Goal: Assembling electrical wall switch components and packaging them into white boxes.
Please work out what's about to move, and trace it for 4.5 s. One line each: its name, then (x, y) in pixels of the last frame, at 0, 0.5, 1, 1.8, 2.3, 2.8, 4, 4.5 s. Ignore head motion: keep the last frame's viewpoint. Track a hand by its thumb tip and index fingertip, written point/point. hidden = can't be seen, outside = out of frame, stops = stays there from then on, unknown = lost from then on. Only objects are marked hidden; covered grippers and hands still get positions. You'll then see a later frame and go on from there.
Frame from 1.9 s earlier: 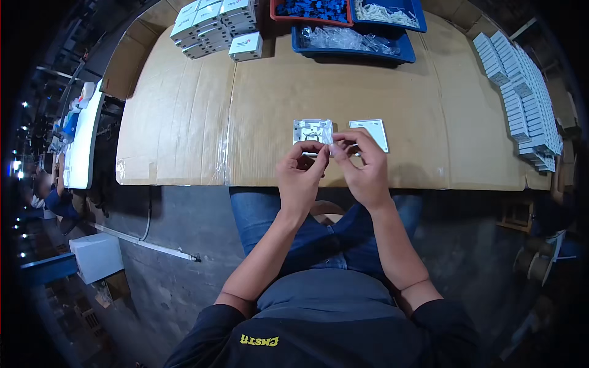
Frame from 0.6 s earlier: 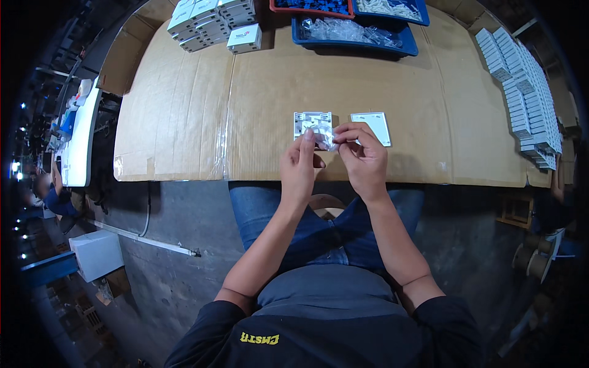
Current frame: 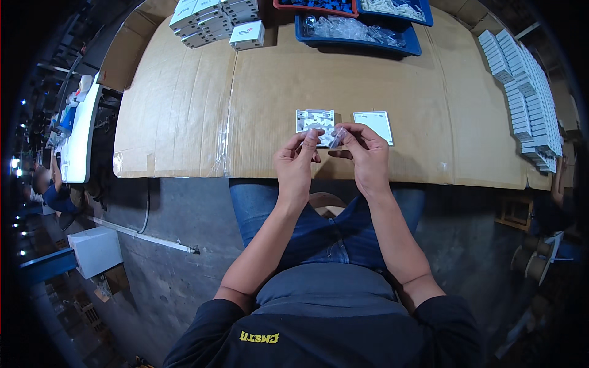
small clear plastic bag: (337, 139) (331, 145) (327, 155) (329, 178) (318, 167) (322, 176) (319, 177) (344, 154)
small metal screw: hidden hidden hidden hidden hidden hidden outside (357, 135)
left hand: (312, 132)/(318, 129) (324, 162)/(327, 132) (332, 162)/(332, 153) (326, 154)/(343, 163) (313, 143)/(337, 167) (315, 153)/(339, 181) (313, 152)/(334, 180) (336, 129)/(362, 147)
right hand: (342, 132)/(338, 126) (334, 143)/(334, 133) (336, 158)/(329, 152) (344, 157)/(314, 155) (394, 60)/(392, 58) (423, 8)/(419, 7) outside (361, 128)/(359, 126)

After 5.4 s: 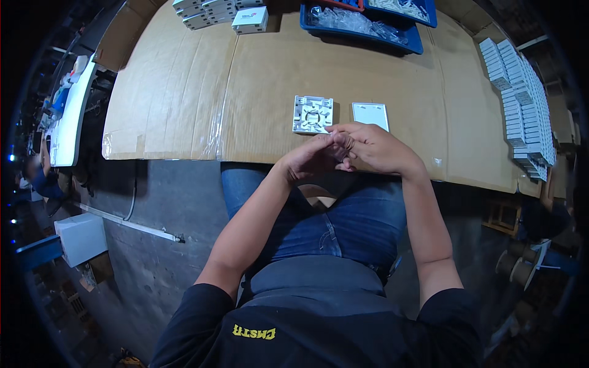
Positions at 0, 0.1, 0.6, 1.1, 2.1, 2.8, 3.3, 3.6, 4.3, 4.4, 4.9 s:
white plastic wall anchor: hidden hidden hidden hidden (439, 19) (352, 134) hidden hidden hidden hidden hidden
left hand: (334, 132)/(348, 142) (335, 134)/(351, 142) (332, 125)/(359, 144) (334, 132)/(359, 153) (332, 124)/(360, 138) (333, 122)/(356, 137) (337, 125)/(358, 138) (340, 130)/(356, 143) (339, 133)/(352, 145) (337, 132)/(352, 144) (338, 132)/(358, 147)
right hand: (337, 143)/(331, 147) (339, 136)/(333, 142) (377, 79)/(371, 83) (430, 14)/(428, 12) (442, 24)/(433, 16) (361, 134)/(359, 127) (355, 138)/(354, 133) (352, 142)/(350, 145) (346, 146)/(341, 148) (346, 145)/(341, 147) (371, 107)/(365, 111)

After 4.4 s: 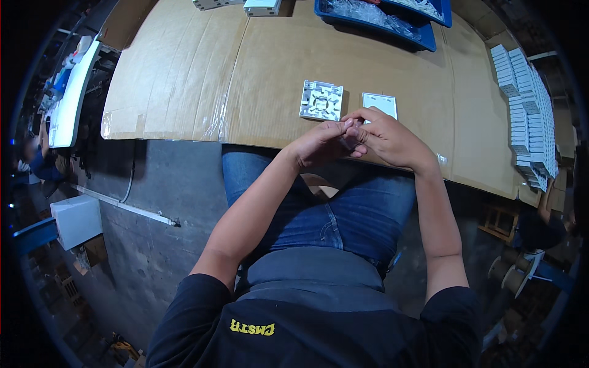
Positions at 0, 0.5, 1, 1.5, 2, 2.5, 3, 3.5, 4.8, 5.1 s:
small metal screw: hidden hidden hidden hidden (441, 3) (454, 12) (370, 118) hidden hidden hidden
left hand: (346, 121)/(360, 134) (347, 121)/(365, 138) (348, 128)/(365, 146) (350, 132)/(367, 150) (351, 131)/(369, 148) (347, 124)/(364, 148) (352, 115)/(372, 136) (355, 125)/(369, 143) stops
right hand: (354, 134)/(349, 137) (382, 98)/(376, 102) (437, 11)/(434, 10) (434, 10)/(432, 10) (436, 3)/(437, 3) (459, 18)/(455, 15) (379, 118)/(380, 114) (367, 140)/(364, 135) (376, 130)/(373, 133) (400, 66)/(397, 69)

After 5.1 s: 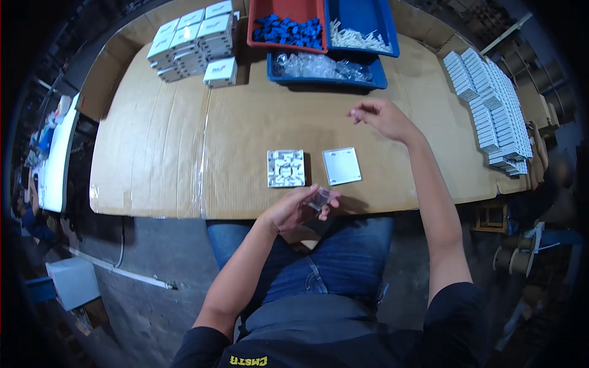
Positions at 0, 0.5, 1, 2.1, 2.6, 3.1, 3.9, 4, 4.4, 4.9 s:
thin translucent sleeve tube: hidden hidden hidden hidden hidden hidden hidden hidden (370, 34) (381, 22)
right hand: (354, 115)/(352, 117) (374, 37)/(376, 35) (371, 36)/(373, 33) (339, 174)/(338, 170) (328, 193)/(322, 192) (324, 189)/(313, 182) (360, 102)/(357, 102) (369, 75)/(367, 73) (376, 33)/(374, 29) (377, 26)/(375, 26)

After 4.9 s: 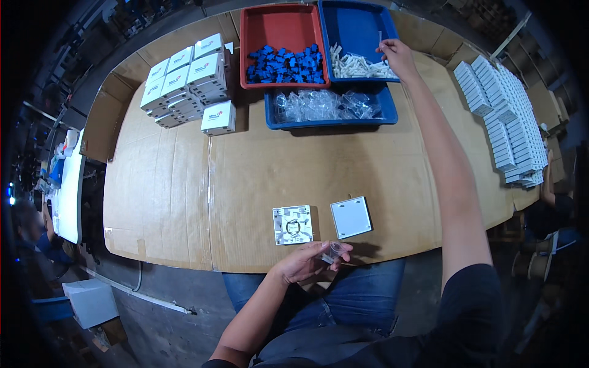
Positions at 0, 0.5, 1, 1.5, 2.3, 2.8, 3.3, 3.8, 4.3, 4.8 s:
small clear plastic bag: (331, 253) (325, 251) (326, 246) (327, 250) (321, 253) (330, 252) (322, 261) (318, 259) (319, 262) (320, 265)
thin translucent sleeve tube: (380, 40) (424, 89) (353, 217) (329, 244) hidden hidden hidden hidden hidden hidden
left hand: (324, 243)/(347, 249) (317, 237)/(341, 246) (316, 233)/(342, 238) (318, 239)/(340, 241) (314, 236)/(336, 239) (322, 253)/(329, 251) (312, 260)/(312, 252) (308, 257)/(309, 250) (307, 257)/(308, 251) (311, 260)/(311, 253)
right hand: (377, 45)/(374, 45) (425, 105)/(412, 104) (366, 217)/(364, 213) (339, 243)/(337, 237) (328, 255)/(328, 251) (335, 250)/(338, 233) (330, 260)/(330, 247) (331, 253)/(328, 250) (327, 255)/(325, 251) (326, 257)/(323, 253)

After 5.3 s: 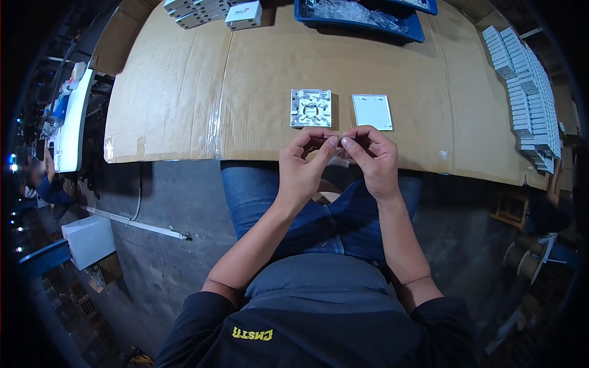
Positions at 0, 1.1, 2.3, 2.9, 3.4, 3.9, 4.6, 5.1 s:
small clear plastic bag: (340, 151) (343, 139) (332, 140) (327, 141) (331, 136) (329, 137) (314, 107) (312, 113)
left hand: (334, 141)/(333, 135) (329, 142)/(332, 136) (323, 142)/(321, 129) (320, 141)/(317, 130) (322, 148)/(321, 132) (323, 149)/(323, 133) (303, 109)/(301, 103) (298, 121)/(300, 111)
right hand: (347, 141)/(344, 138) (354, 145)/(354, 128) (338, 147)/(343, 126) (338, 147)/(339, 132) (341, 143)/(342, 128) (344, 138)/(344, 130) (327, 108)/(326, 102) (324, 112)/(327, 110)

